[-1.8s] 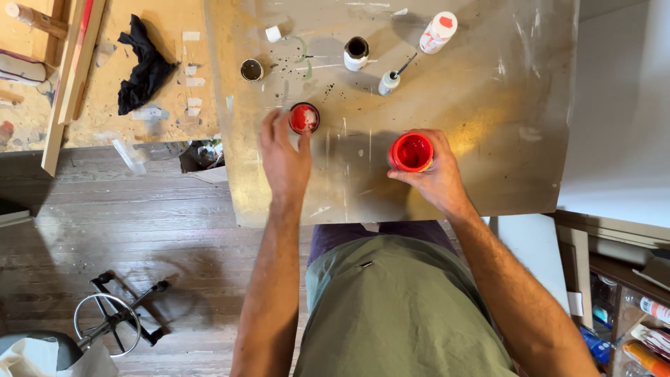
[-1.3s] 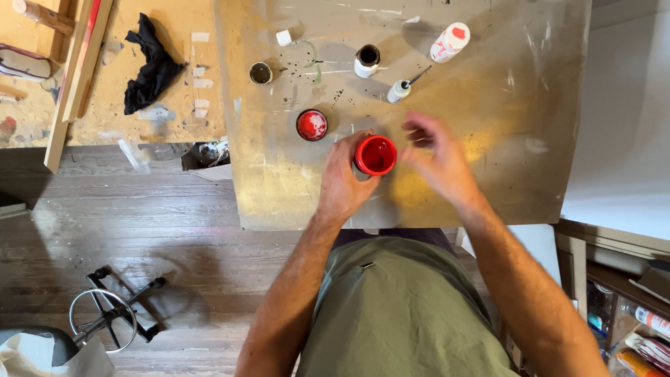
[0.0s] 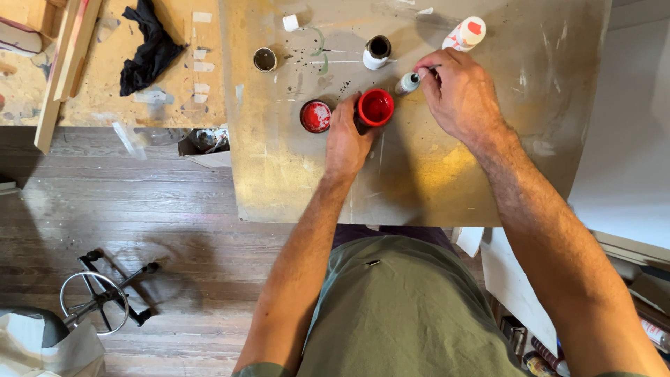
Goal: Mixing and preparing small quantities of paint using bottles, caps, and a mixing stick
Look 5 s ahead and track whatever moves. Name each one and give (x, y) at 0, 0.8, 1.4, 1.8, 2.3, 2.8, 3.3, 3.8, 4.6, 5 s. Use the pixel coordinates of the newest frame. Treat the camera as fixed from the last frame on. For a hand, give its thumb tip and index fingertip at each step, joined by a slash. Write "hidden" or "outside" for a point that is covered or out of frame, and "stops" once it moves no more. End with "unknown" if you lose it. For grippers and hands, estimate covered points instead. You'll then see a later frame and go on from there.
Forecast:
small narrow-necked bottle of pale paint: (407, 83) (407, 83) (429, 80) (439, 94) (439, 98) (444, 100) (446, 99) (447, 99) (450, 100) (444, 101)
thin dark brush coated in pale paint: (422, 73) (436, 69) (457, 65) hidden hidden hidden (472, 100) (488, 93) (504, 94) (544, 91)
left hand: (379, 130)/(358, 95) (434, 148)/(422, 115) (431, 93)/(425, 68) (439, 102)/(437, 83) (436, 109)/(438, 87) (441, 110)/(443, 89) (445, 110)/(443, 88) (444, 111)/(444, 88) (450, 112)/(449, 88) (443, 114)/(443, 90)
right hand: (424, 71)/(420, 71) (435, 69)/(432, 70) (447, 69)/(440, 67) (461, 87)/(453, 89) (461, 97)/(450, 96) (465, 99)/(456, 100) (474, 94)/(462, 92) (483, 92)/(472, 93) (512, 90)/(496, 88) (578, 81)/(569, 86)

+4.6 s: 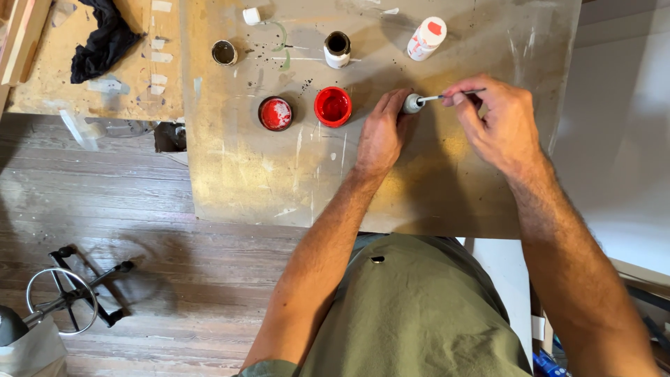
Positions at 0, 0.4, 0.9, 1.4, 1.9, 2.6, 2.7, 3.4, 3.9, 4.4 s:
small narrow-necked bottle of pale paint: (412, 104) (405, 104) (426, 100) (429, 101) (427, 103) (422, 102) (423, 103) (427, 106) stops
thin dark brush coated in pale paint: (450, 95) (491, 94) (437, 99) (439, 96) (438, 100) (462, 102) (466, 103) (439, 102) (436, 106) (439, 108)
left hand: (414, 117)/(412, 91) (405, 117)/(404, 93) (439, 111)/(427, 86) (440, 112)/(428, 88) (439, 113)/(426, 88) (434, 114)/(422, 87) (434, 115)/(422, 89) (438, 116)/(425, 89) stops
right hand: (463, 92)/(447, 91) (527, 85)/(520, 91) (484, 100)/(477, 93) (484, 97)/(476, 89) (483, 97)/(475, 91) (501, 107)/(493, 99) (505, 108)/(498, 100) (478, 99)/(467, 94) (476, 98)/(463, 95) (475, 98)/(460, 99)

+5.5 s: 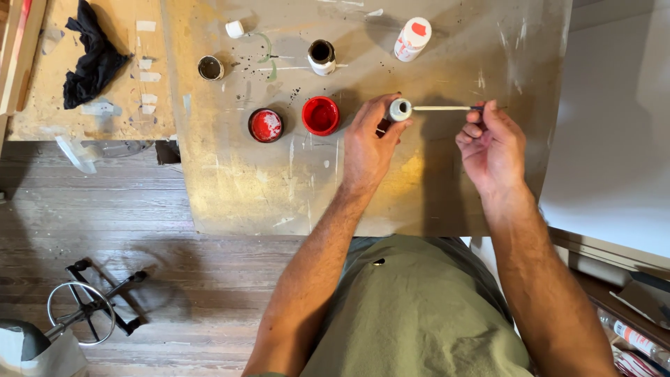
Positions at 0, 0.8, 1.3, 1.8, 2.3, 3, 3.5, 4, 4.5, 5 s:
thin dark brush coated in pale paint: (450, 108) (458, 111) (424, 102) (399, 127) (323, 155) (247, 173) (211, 169) (147, 169) (68, 285) (98, 282)
left hand: (411, 119)/(398, 97) (384, 149)/(366, 119) (354, 182)/(355, 179) (266, 176)/(278, 179) (271, 194)/(271, 186) (233, 210)/(233, 206) (209, 210)/(210, 209) (162, 202)/(164, 202) (112, 280)/(114, 279) (106, 277)/(107, 278)
right hand: (493, 101)/(479, 104) (508, 114)/(497, 109) (470, 130)/(463, 119) (403, 159)/(402, 143) (307, 194)/(305, 187) (238, 205)/(240, 199) (277, 208)/(278, 195) (293, 217)/(294, 207) (233, 279)/(236, 271) (194, 216)/(195, 214)

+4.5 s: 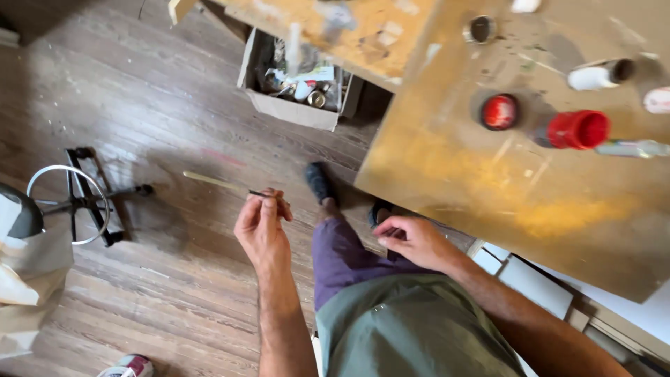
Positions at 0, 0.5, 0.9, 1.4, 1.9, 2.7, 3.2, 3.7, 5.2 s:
thin dark brush coated in pale paint: (225, 184) (187, 186) (161, 189) (163, 181) (172, 168) (216, 189) (190, 191) (173, 184) (506, 127)
white stick with red smudges: hidden hidden hidden (293, 97) (282, 149) (294, 66) (294, 66) (294, 66) hidden
flat white mixing stick: hidden hidden hidden hidden hidden hidden hidden (227, 108) (650, 190)
left hand: (270, 197)/(273, 197) (199, 184)/(201, 186) (182, 185)/(185, 183) (180, 179)/(184, 179) (180, 171)/(185, 174) (229, 194)/(232, 195) (204, 189)/(206, 188) (187, 183)/(190, 186) (493, 180)/(497, 180)
right hand: (379, 242)/(376, 235) (283, 155)/(281, 154) (292, 91)/(293, 91) (267, 102)/(271, 98) (246, 156)/(246, 155) (307, 103)/(307, 99) (285, 92)/(278, 91) (235, 97)/(234, 88) (628, 182)/(630, 176)

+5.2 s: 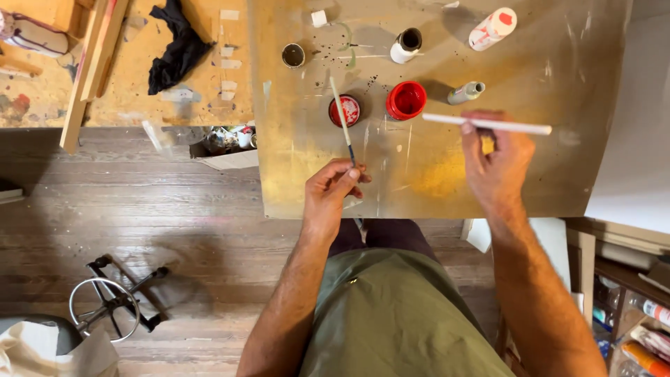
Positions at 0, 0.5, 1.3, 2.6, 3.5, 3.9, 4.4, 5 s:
thin dark brush coated in pale paint: (343, 123) (354, 109) (339, 104) (375, 106) (366, 111) (376, 109) (442, 91) (452, 57)
flat white mixing stick: (487, 124) (438, 96) (496, 91) (473, 114) (451, 124) (498, 118) (517, 117) (516, 116)
left hand: (356, 171)/(359, 169) (356, 154)/(360, 155) (343, 151)/(347, 149) (383, 154)/(387, 155) (375, 158)/(378, 160) (382, 157)/(385, 160) (446, 147)/(449, 146) (468, 106)/(471, 109)
right hand: (468, 124)/(465, 118) (426, 97)/(421, 87) (490, 87)/(486, 88) (475, 111)/(470, 109) (447, 121)/(443, 118) (501, 123)/(502, 112) (524, 162)/(524, 132) (528, 162)/(524, 130)

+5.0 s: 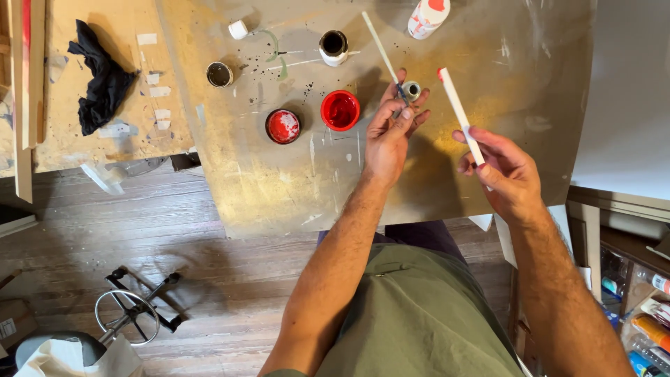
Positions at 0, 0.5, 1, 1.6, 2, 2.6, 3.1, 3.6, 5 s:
thin dark brush coated in pale paint: (384, 58) (385, 61) (389, 56) (392, 55) (393, 59) (394, 59) (393, 90) (300, 148) (565, 65)
flat white mixing stick: (462, 117) (445, 112) (436, 110) (450, 114) (446, 114) (449, 116) (476, 109) (403, 122) (349, 126)
left hand: (409, 110)/(414, 113) (406, 114)/(413, 117) (409, 117)/(408, 116) (408, 117)/(407, 118) (410, 117)/(410, 120) (409, 116)/(410, 121) (402, 147)/(400, 153) (313, 204)/(317, 207) (416, 119)/(382, 96)
right hand: (478, 168)/(473, 131) (463, 134)/(464, 125) (454, 132)/(454, 129) (465, 131)/(464, 122) (466, 136)/(464, 127) (466, 134)/(464, 126) (492, 142)/(493, 138) (403, 148)/(398, 138) (570, 137)/(592, 135)

